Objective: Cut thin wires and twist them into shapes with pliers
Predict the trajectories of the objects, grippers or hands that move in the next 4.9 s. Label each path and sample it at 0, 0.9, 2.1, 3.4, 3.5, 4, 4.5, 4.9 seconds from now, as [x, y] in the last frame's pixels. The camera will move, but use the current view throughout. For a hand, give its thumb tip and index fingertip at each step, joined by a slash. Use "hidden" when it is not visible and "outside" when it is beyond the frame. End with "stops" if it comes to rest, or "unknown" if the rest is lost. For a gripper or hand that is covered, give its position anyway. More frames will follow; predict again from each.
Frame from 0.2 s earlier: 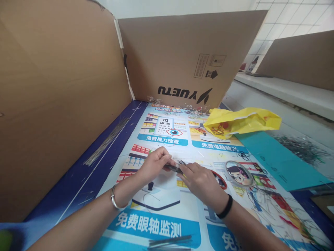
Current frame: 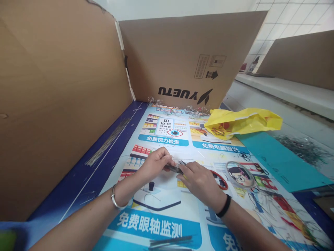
yellow-handled needle-nose pliers: [178, 171] [180, 170] [178, 171] [186, 165] [187, 164] [183, 167] stops
thin silver wire piece: [170, 162] [151, 151] hidden hidden hidden hidden hidden hidden
left hand: [173, 155]/[170, 160] [149, 156]/[149, 156] [148, 168]/[148, 172] [172, 156]/[174, 160] [169, 153]/[170, 155] [168, 152]/[167, 156] [169, 153]/[169, 157] [170, 154]/[169, 158]
right hand: [179, 175]/[180, 168] [180, 174]/[180, 166] [180, 175]/[179, 168] [184, 168]/[183, 166] [187, 166]/[186, 163] [190, 168]/[186, 162] stops

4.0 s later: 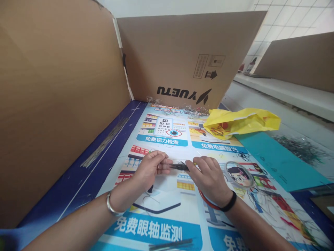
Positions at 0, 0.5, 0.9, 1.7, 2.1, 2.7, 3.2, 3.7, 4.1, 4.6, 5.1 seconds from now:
yellow-handled needle-nose pliers: [183, 167] [183, 169] [182, 169] [182, 169] [182, 171] [181, 169] [177, 172] stops
left hand: [167, 153]/[167, 157] [168, 154]/[168, 158] [169, 155]/[168, 159] [168, 153]/[167, 159] [169, 155]/[169, 161] [167, 152]/[166, 156] [170, 156]/[170, 159] stops
right hand: [189, 168]/[186, 163] [190, 169]/[185, 165] [192, 168]/[185, 165] [186, 172]/[186, 168] [184, 174]/[187, 173] [184, 170]/[185, 164] [186, 173]/[180, 166] stops

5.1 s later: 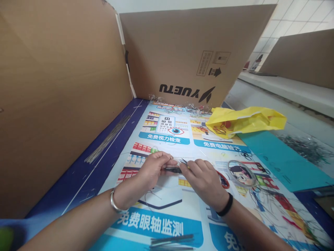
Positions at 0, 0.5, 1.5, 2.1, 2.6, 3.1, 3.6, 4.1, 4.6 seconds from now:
yellow-handled needle-nose pliers: [177, 170] [178, 170] [178, 172] [177, 173] [177, 173] [177, 173] [178, 174] [193, 162] [184, 166]
thin silver wire piece: [169, 162] [170, 162] [153, 147] hidden hidden hidden hidden hidden hidden
left hand: [173, 155]/[172, 159] [173, 155]/[173, 159] [151, 149]/[151, 152] [147, 158]/[149, 160] [143, 175]/[143, 180] [142, 174]/[142, 180] [149, 175]/[149, 178] [165, 166]/[165, 167] [175, 166]/[177, 169]
right hand: [185, 171]/[181, 166] [181, 175]/[181, 168] [179, 176]/[179, 170] [179, 177]/[179, 171] [179, 177]/[179, 171] [179, 177]/[179, 171] [179, 178]/[179, 171] [187, 166]/[187, 165] [181, 173]/[181, 176]

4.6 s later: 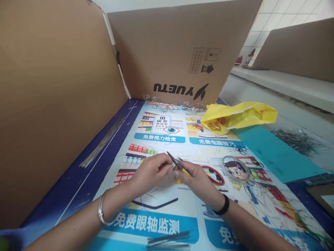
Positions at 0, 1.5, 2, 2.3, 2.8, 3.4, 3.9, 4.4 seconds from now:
thin silver wire piece: [173, 166] [166, 156] [166, 160] [165, 160] [165, 161] [164, 160] [166, 164] [165, 159]
left hand: [169, 166]/[171, 168] [162, 150]/[158, 155] [162, 151]/[159, 156] [162, 152]/[160, 155] [164, 153]/[162, 157] [163, 152]/[160, 158] [166, 159]/[165, 163] [161, 151]/[158, 155]
right hand: [175, 172]/[176, 175] [187, 162]/[185, 158] [189, 163]/[184, 159] [188, 164]/[183, 159] [188, 165]/[183, 161] [186, 165]/[184, 166] [186, 170]/[186, 173] [183, 165]/[183, 162]

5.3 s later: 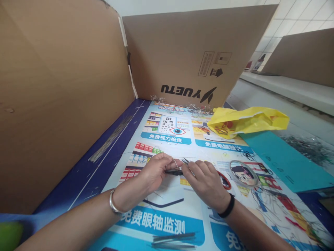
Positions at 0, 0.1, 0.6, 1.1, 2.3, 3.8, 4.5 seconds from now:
thin silver wire piece: [174, 162] [174, 162] [172, 164] [173, 162] [147, 153] hidden hidden
left hand: [176, 159]/[171, 162] [176, 159]/[171, 162] [176, 158]/[169, 163] [177, 157]/[172, 160] [146, 153]/[146, 154] [141, 155]/[155, 151] [152, 173]/[151, 178]
right hand: [188, 172]/[182, 167] [188, 172]/[182, 167] [186, 172]/[183, 170] [183, 175]/[183, 173] [179, 177]/[180, 172] stops

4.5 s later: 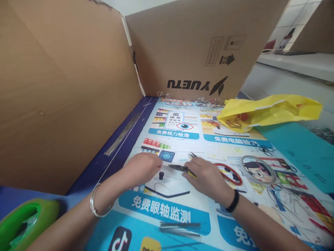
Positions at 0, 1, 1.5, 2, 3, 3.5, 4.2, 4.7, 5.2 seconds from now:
yellow-handled needle-nose pliers: [183, 168] [189, 165] [198, 158] [197, 158] [194, 158] stops
thin silver wire piece: hidden hidden [188, 161] [188, 160] [179, 154] stops
left hand: [158, 167]/[158, 171] [166, 175]/[168, 177] [184, 160]/[185, 162] [187, 153]/[187, 162] [178, 145]/[177, 150] stops
right hand: [185, 172]/[185, 168] [186, 170]/[185, 170] [192, 168]/[192, 165] [189, 166]/[190, 165] [202, 158]/[198, 154] [203, 158]/[197, 155] [201, 160]/[200, 163] [200, 162]/[200, 163] [202, 159]/[199, 159]

